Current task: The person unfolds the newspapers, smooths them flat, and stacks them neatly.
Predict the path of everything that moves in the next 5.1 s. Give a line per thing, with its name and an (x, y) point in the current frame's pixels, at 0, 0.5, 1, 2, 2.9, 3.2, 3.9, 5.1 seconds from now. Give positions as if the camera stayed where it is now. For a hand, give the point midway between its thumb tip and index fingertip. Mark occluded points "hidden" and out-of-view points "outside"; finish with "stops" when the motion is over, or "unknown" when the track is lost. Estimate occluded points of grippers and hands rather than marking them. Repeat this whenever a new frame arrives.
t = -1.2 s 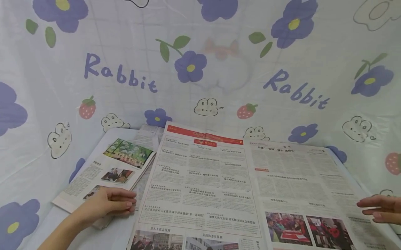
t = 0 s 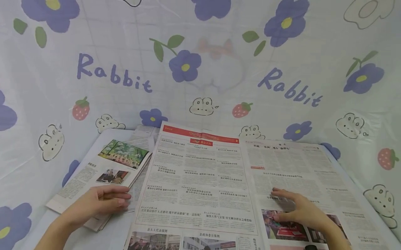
folded newspaper with colorful landscape photos: (104, 176) (104, 176) (104, 176) (110, 184) (107, 176) (105, 170) (141, 187) (219, 200)
left hand: (135, 189) (106, 181) (96, 177) (95, 183) (93, 174) (90, 171) (126, 180) (201, 201)
right hand: (267, 196) (271, 198) (272, 196) (273, 199) (272, 198) (272, 198) (272, 197) (258, 200)

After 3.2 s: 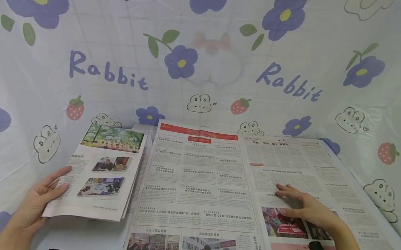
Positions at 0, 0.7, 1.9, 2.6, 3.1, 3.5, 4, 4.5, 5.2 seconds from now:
folded newspaper with colorful landscape photos: (100, 171) (138, 187) (218, 199) (218, 198) (218, 201) (219, 201) (219, 201) (217, 201) (215, 200)
left hand: (86, 172) (123, 180) (200, 200) (198, 198) (199, 201) (197, 200) (195, 201) (194, 202) (210, 199)
right hand: (272, 195) (272, 194) (258, 197) (248, 199) (245, 204) (245, 204) (245, 204) (244, 205) (241, 206)

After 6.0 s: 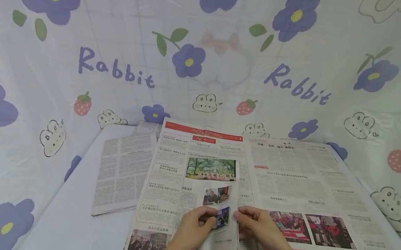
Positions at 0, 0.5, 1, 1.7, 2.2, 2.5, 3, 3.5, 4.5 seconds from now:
left hand: (220, 207) (223, 205) (224, 206) (221, 206) (214, 202) (214, 201) (218, 202) (222, 204) (221, 204)
right hand: (234, 204) (228, 206) (224, 210) (225, 209) (231, 207) (236, 206) (236, 198) (234, 190) (229, 199)

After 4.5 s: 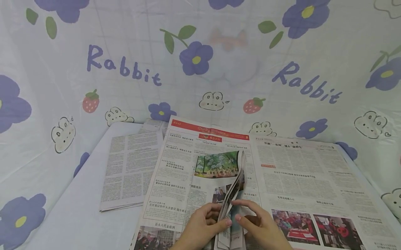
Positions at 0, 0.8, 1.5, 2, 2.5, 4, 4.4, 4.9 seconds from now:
folded newspaper with colorful landscape photos: (221, 198) (221, 197) (225, 197) (228, 195) (230, 192) (226, 190) (221, 191) (218, 192)
left hand: (228, 203) (225, 194) (226, 199) (222, 197) (216, 191) (200, 183) (191, 182) (184, 183)
right hand: (236, 198) (237, 199) (242, 200) (245, 198) (253, 192) (262, 190) (263, 190) (266, 190)

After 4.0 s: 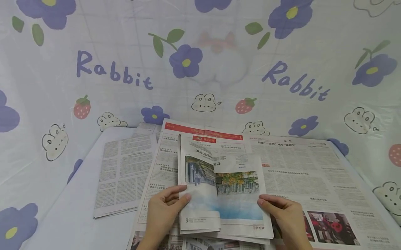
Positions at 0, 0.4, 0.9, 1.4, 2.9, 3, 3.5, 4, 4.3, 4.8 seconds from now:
folded newspaper with colorful landscape photos: (221, 190) (216, 192) (213, 193) (212, 194) (223, 199) stops
left hand: (194, 184) (185, 184) (178, 185) (171, 184) (174, 193) (175, 194) (175, 197) stops
right hand: (257, 189) (257, 189) (261, 189) (263, 189) (276, 198) (276, 200) (279, 205) stops

